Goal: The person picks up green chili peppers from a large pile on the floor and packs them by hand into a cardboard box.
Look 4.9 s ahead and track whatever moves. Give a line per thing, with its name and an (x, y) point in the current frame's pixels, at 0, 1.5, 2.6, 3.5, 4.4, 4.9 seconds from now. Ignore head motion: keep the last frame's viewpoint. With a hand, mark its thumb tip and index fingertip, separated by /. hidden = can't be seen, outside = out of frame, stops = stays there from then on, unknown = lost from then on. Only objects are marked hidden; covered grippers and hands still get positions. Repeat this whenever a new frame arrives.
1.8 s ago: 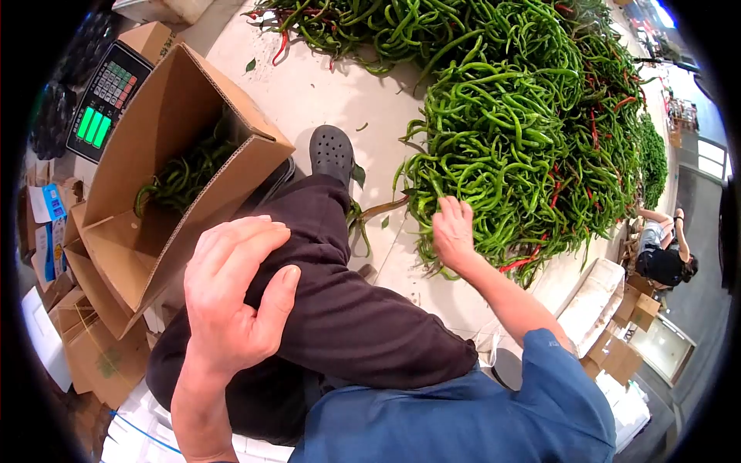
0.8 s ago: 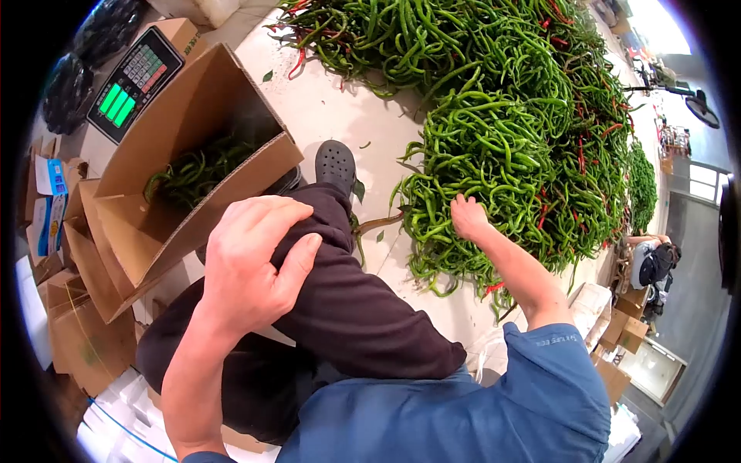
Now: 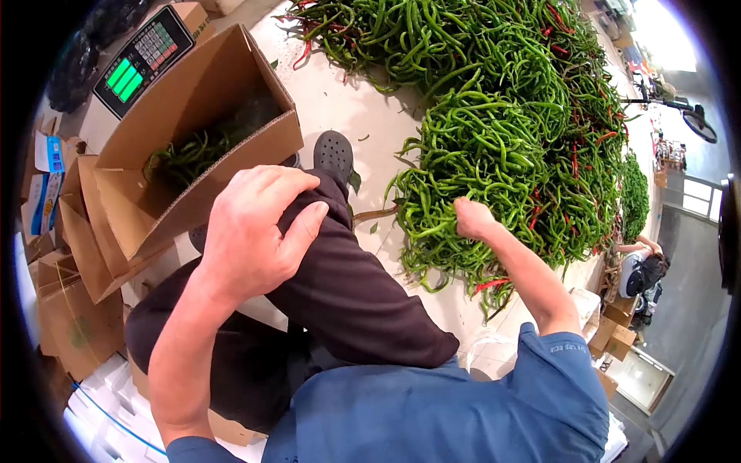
bunch of green chili peppers: (454, 220) outside hidden (162, 117) hidden hidden
left hand: (313, 210)/(309, 184) (301, 243)/(286, 216) (39, 171)/(43, 158) (40, 164)/(44, 155) (87, 108)/(99, 94) (331, 221)/(329, 188)

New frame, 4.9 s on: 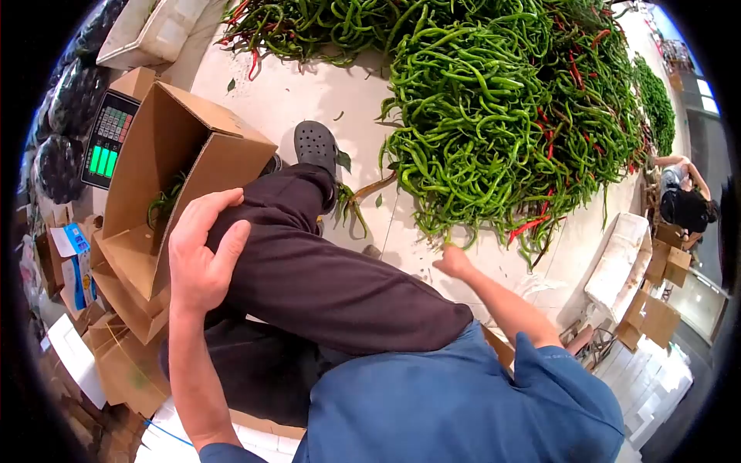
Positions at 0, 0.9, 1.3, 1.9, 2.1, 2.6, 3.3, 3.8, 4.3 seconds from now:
reddish-brown and green chili pair: (368, 190) (363, 164) (341, 186) (312, 177) (237, 153) (200, 116) (94, 224) (85, 335) hidden
left hand: (244, 226)/(236, 196) (211, 220)/(215, 195) (201, 229)/(205, 204) (196, 237)/(197, 213) (205, 230)/(202, 210) (207, 227)/(201, 210) (173, 264)/(178, 258) (208, 272)/(200, 259) (249, 275)/(228, 245)
right hand: (434, 263)/(442, 252) (354, 208)/(361, 208) (355, 237)/(359, 235) (358, 214)/(366, 214) (359, 177)/(361, 182) (267, 121)/(245, 127) (118, 210)/(125, 199) (87, 328)/(97, 322) (289, 26)/outside

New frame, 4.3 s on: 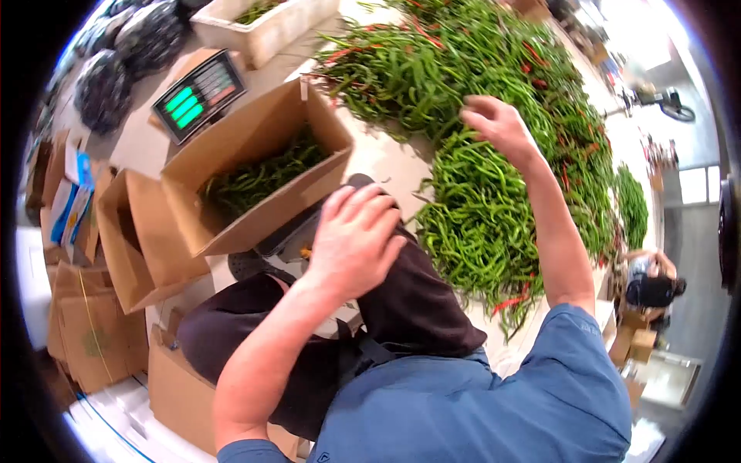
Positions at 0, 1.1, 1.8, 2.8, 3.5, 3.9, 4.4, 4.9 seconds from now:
small dark green chili: hidden (384, 240) (408, 238) hidden hidden hidden hidden hidden
left hand: (399, 241)/(398, 213) (400, 255)/(395, 227) (400, 249)/(396, 227) (407, 236)/(412, 214) stops
right hand: (465, 113)/(469, 100) (381, 247)/(393, 235) (404, 225)/(400, 226) (406, 233)/(410, 224) (506, 193)/(520, 173) (504, 185)/(518, 159) (506, 194)/(507, 173) (506, 204)/(511, 187)

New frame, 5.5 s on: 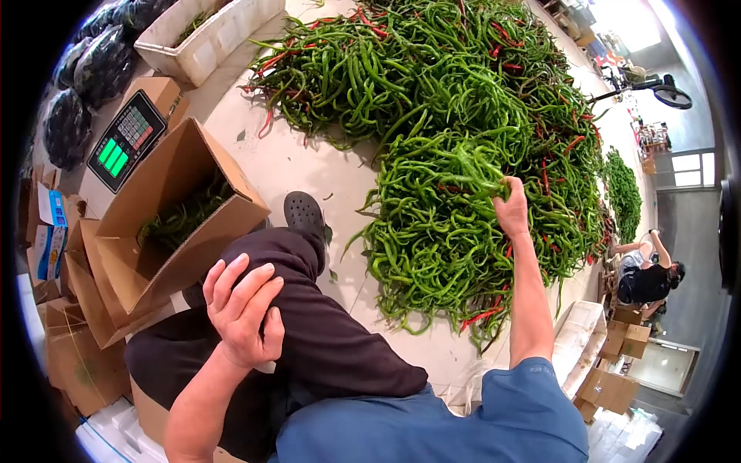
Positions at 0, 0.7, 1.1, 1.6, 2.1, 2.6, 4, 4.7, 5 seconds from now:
bunch of green chili peppers: (480, 176) (526, 190) (474, 187) (96, 296) (86, 309) (69, 296) (81, 271) (89, 321) hidden
long green chili with orange tip: hidden (484, 147) (365, 109) (113, 195) (92, 259) (69, 261) (58, 300) (58, 311) (67, 301)
left hand: (271, 311)/(276, 283) (270, 316)/(274, 293) (264, 319)/(262, 306) (99, 313)/(83, 270) (78, 294)/(70, 274) (58, 296)/(58, 285) (54, 322)/(54, 313) (56, 329)/(55, 321) (59, 312)/(60, 304)
right hand: (499, 196)/(505, 180) (549, 181)/(553, 162) (509, 128)/(511, 94) (162, 150)/(158, 112) (135, 222)/(129, 187) (128, 193)/(120, 173) (150, 160)/(144, 167) (162, 174)/(170, 164) (103, 216)/(106, 204)

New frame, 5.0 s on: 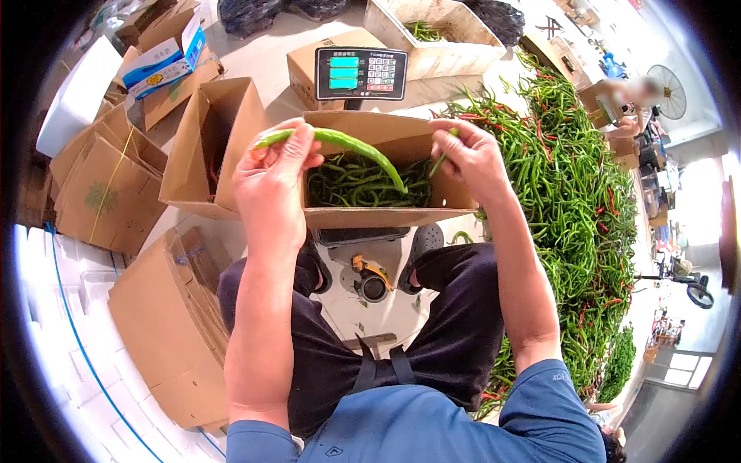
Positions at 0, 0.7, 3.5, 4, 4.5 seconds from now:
long green chili with orange tip: (336, 137) (433, 186) hidden hidden hidden
left hand: (302, 129)/(301, 124) (416, 169)/(389, 146) unknown
right hand: (437, 137)/(429, 128) (428, 204)/(425, 217) unknown

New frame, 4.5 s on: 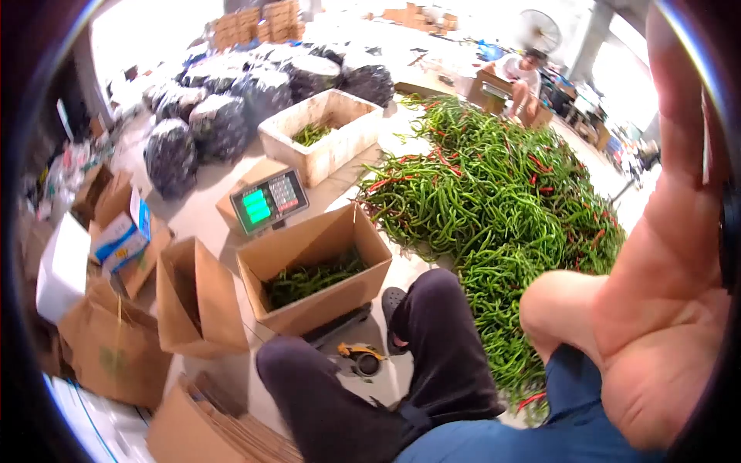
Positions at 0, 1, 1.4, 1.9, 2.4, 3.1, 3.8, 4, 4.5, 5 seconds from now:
hooked green chili pepper: hidden (428, 285) (428, 285) (429, 279) (496, 240) (416, 210) hidden hidden hidden hidden
left hand: outside/(239, 457) (282, 344)/(275, 321) (274, 335)/(265, 318) (306, 308)/(292, 297) (317, 324)/(312, 306) (296, 341)/(290, 330) (299, 347)/(287, 331) (302, 344)/(291, 328) (289, 349)/(277, 341) (296, 337)/(284, 332)
right hand: (628, 233)/(655, 159) (468, 241)/(474, 229) (439, 281)/(440, 281) (442, 284)/(441, 283) (494, 243)/(492, 240) (422, 228)/(415, 224) (466, 369)/(474, 354) (492, 351)/(504, 336) (523, 285)/(541, 266) (520, 278)/(531, 263)

